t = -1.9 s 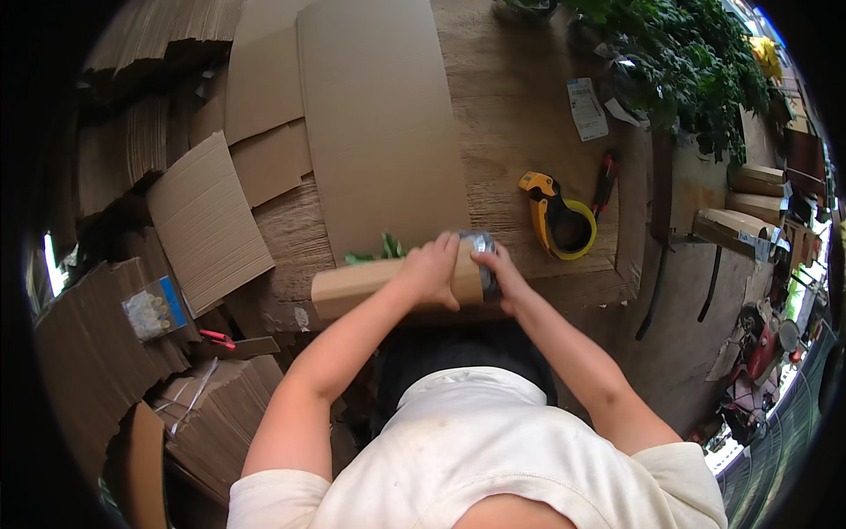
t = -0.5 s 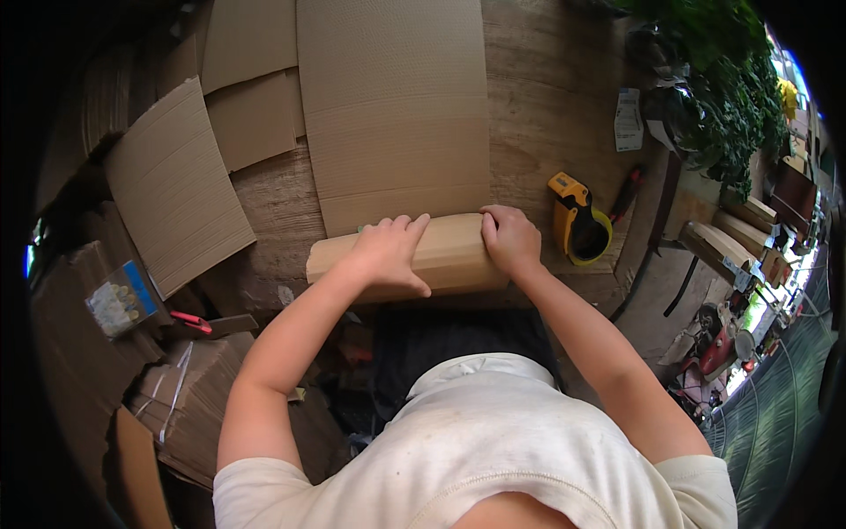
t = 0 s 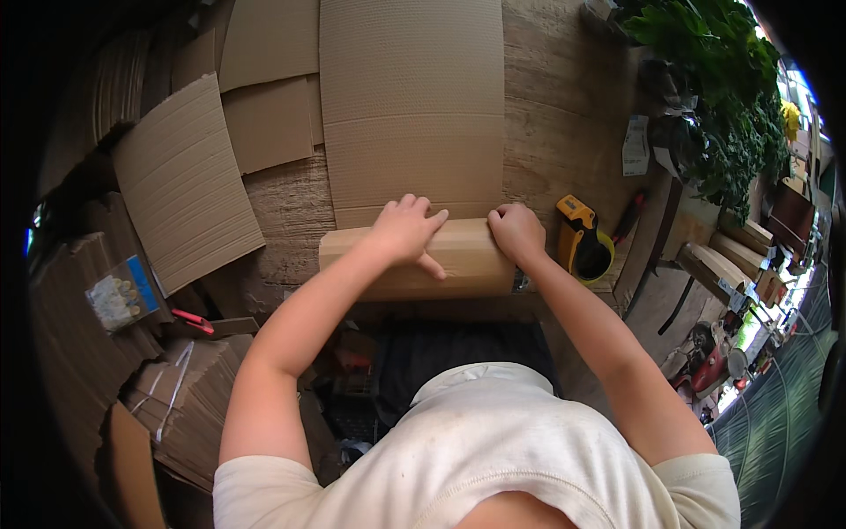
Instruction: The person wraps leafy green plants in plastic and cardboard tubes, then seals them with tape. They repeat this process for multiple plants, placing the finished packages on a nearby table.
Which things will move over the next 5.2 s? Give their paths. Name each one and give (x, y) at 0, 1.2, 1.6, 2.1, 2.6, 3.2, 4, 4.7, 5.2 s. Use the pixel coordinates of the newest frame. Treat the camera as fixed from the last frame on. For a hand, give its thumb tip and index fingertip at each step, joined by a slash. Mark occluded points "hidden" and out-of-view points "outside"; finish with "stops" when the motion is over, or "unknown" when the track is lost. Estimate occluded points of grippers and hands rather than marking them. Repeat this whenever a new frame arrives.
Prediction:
cardboard tube around a plastic-wrapped plant: (420, 259) (419, 237) (430, 264) (421, 250) (431, 278) (440, 281) (432, 283) (420, 278) (419, 276)
yellow tape dispenser: (584, 241) (584, 241) (584, 241) (584, 241) (584, 241) (583, 238) (580, 144) stops
red and black utility knife: (629, 217) (629, 217) (629, 217) (629, 217) (629, 217) (629, 217) (629, 209) (550, 220) (396, 228)
left hand: (433, 279)/(443, 205) (472, 194)/(464, 191) (468, 228)/(461, 215) (462, 214)/(456, 212) (463, 252)/(462, 244) (466, 262)/(469, 248) (475, 267)/(476, 251) (486, 262)/(484, 249) (499, 266)/(492, 263)
right hand: (496, 214)/(496, 217) (491, 189)/(490, 197) (481, 225)/(482, 221) (495, 235)/(495, 224) (475, 276)/(492, 251) (552, 268)/(570, 252) (617, 232)/(617, 208) (551, 243)/(548, 217) (395, 232)/(363, 218)

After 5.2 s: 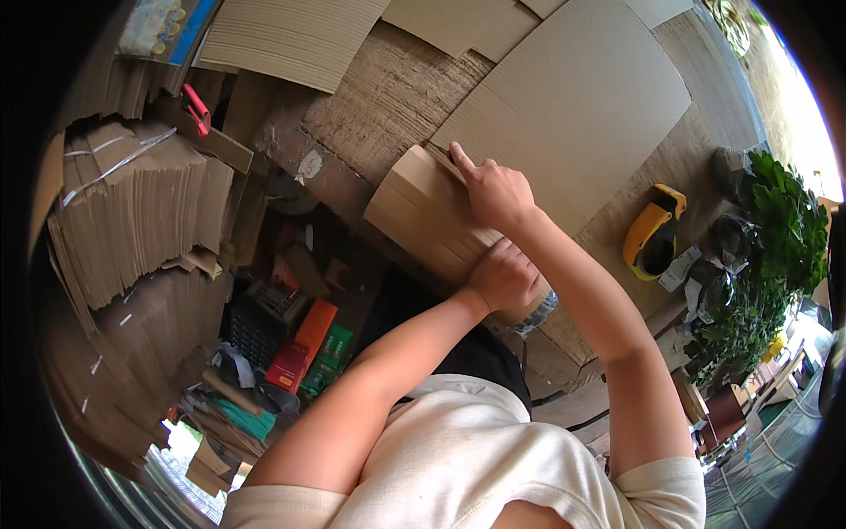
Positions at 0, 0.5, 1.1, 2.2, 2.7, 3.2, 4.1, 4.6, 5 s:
large flat cardboard sheet: (568, 112) (568, 112) (568, 112) (539, 79) (469, 2) stops
red and black utility knife: (473, 179) (489, 193) (592, 279) stops
left hand: (536, 278)/(531, 271) (525, 272)/(537, 255) (515, 261)/(528, 255) (524, 271)/(532, 256) (520, 270)/(531, 259) (518, 268)/(531, 258) (517, 267)/(530, 256) stops
right hand: (477, 180)/(457, 146) (500, 203)/(477, 166) (595, 280)/(594, 258) (594, 182)/(595, 174) (541, 161)/(538, 165) (537, 241)/(537, 237) (537, 239)/(537, 233) (534, 241)/(532, 231) (505, 309)/(529, 246)

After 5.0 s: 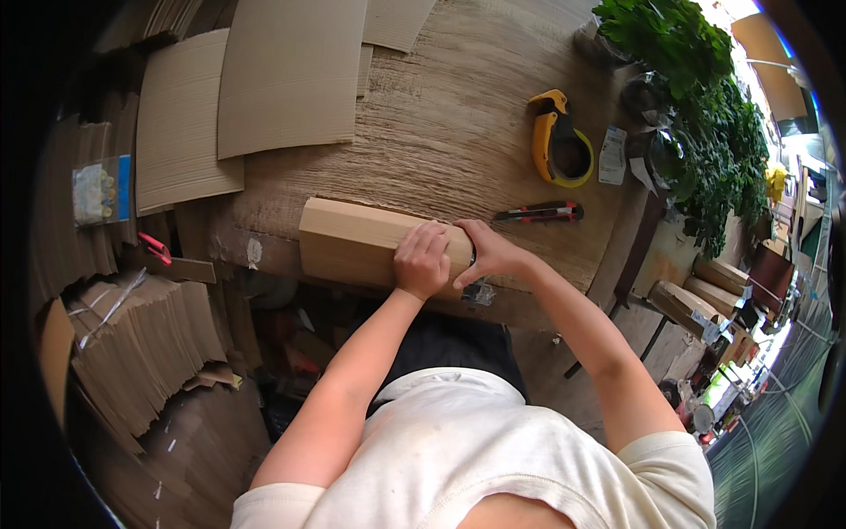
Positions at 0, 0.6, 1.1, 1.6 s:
cardboard tube around a plastic-wrapped plant: (390, 249) (389, 286) (385, 264) (386, 194)
left hand: (443, 250)/(447, 236) (419, 310)/(443, 262) (415, 289)/(441, 222) (440, 171)/(440, 143)
right hand: (459, 287)/(455, 223) (447, 326)/(448, 274) (448, 291)/(439, 243) (457, 204)/(446, 182)

